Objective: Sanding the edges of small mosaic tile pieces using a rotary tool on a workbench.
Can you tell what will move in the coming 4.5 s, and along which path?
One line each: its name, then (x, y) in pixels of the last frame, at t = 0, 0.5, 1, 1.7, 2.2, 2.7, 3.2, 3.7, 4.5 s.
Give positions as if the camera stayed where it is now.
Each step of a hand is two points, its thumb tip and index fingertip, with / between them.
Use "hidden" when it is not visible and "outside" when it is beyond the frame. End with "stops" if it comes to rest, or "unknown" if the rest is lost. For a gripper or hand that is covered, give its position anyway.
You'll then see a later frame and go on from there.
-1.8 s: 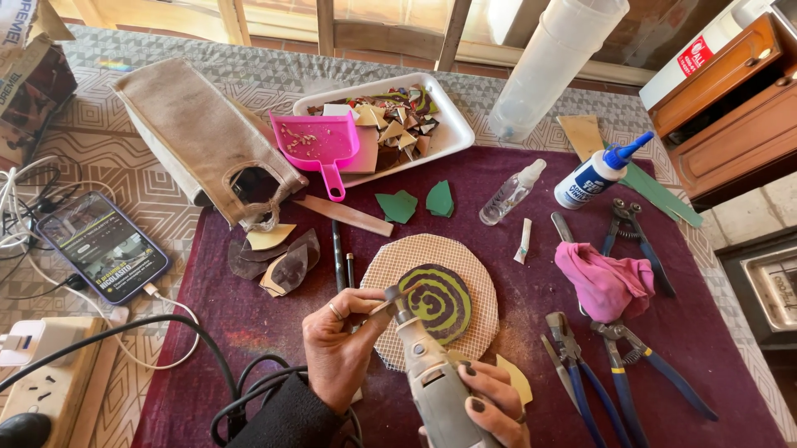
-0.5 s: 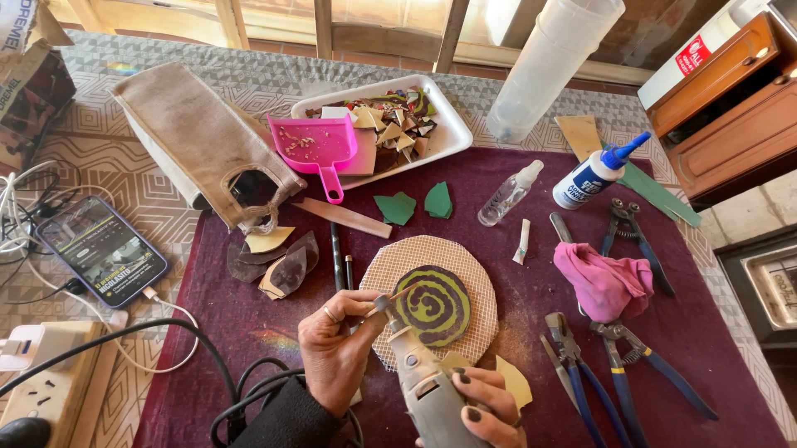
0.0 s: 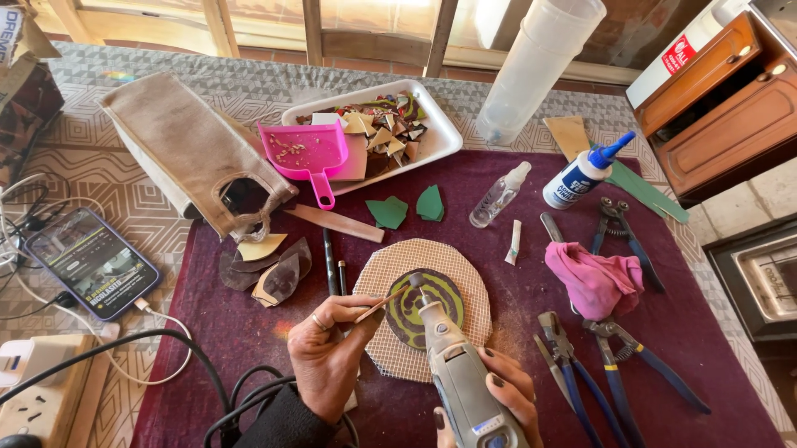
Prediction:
grey rotary tool: (461, 377) (439, 385) (438, 389) (420, 396) (423, 396) (432, 385) (431, 383) (445, 377) (448, 375)
left hand: (376, 316)/(367, 323) (375, 317)/(370, 319) (378, 318)/(373, 318) (377, 318)/(371, 320) (379, 318)/(372, 320) (378, 316)/(372, 320) (378, 316)/(371, 318) (375, 317)/(368, 320) (377, 309)/(377, 293)
right hand: (442, 406)/(491, 381) (425, 419)/(477, 398) (421, 426)/(474, 401) (411, 437)/(455, 410) (421, 434)/(465, 411) (419, 428)/(474, 406) (418, 431)/(476, 404) (428, 423)/(483, 399) (430, 412)/(483, 385)

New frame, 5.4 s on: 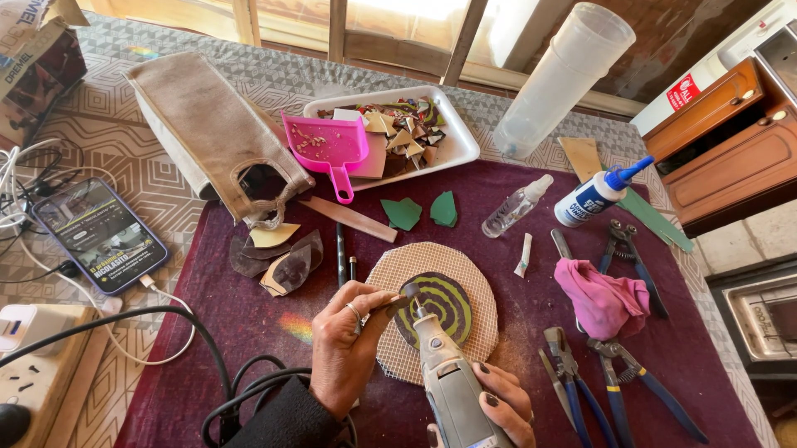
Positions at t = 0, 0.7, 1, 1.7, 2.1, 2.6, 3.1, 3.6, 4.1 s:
right hand: (438, 417)/(485, 394) (434, 421)/(486, 395) (434, 421)/(486, 396) (443, 416)/(501, 393) (437, 420)/(492, 398) (432, 422)/(483, 401) (432, 427)/(486, 404) (441, 421)/(496, 398) (437, 415)/(488, 390)

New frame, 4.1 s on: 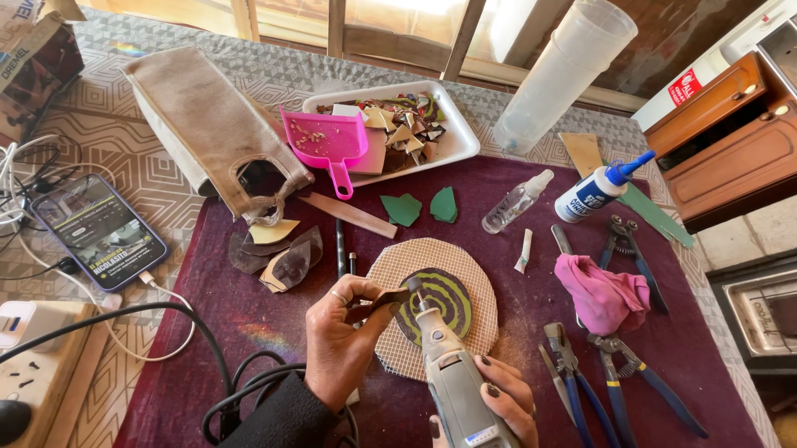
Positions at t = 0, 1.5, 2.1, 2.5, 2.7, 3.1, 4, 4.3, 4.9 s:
grey rotary tool: (453, 376) (438, 384) (443, 380) (451, 379) (458, 380) (430, 386) (456, 380) (427, 394) (442, 386)
left hand: (395, 304)/(383, 297) (395, 308)/(364, 275) stops
right hand: (436, 411)/(487, 386) (425, 424)/(479, 403) (425, 425)/(475, 401) (436, 414)/(487, 394) (440, 418)/(495, 400) (429, 429)/(476, 406) (437, 416)/(492, 396) (417, 433)/(470, 412) (424, 432)/(484, 413)

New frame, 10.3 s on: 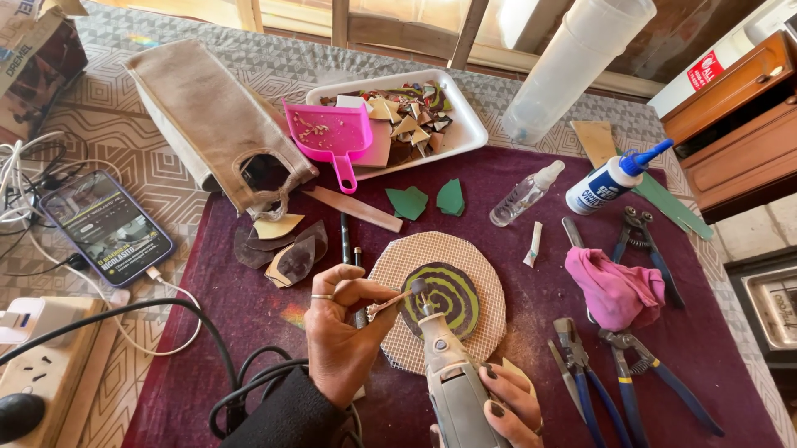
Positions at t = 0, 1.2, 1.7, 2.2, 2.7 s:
grey rotary tool: (452, 380) (429, 393) (425, 396) (453, 378) (464, 373)
small dark tile piece: (390, 302) (395, 301) (397, 300) (392, 301) (402, 289)
left hand: (400, 306)/(364, 271) (398, 306)/(375, 282) (400, 304)/(364, 269) (401, 302)/(366, 268) (393, 297)/(398, 281)
right hand: (438, 423)/(491, 403) (441, 425)/(472, 411) (429, 429)/(466, 415) (435, 421)/(487, 401) (444, 408)/(499, 388)

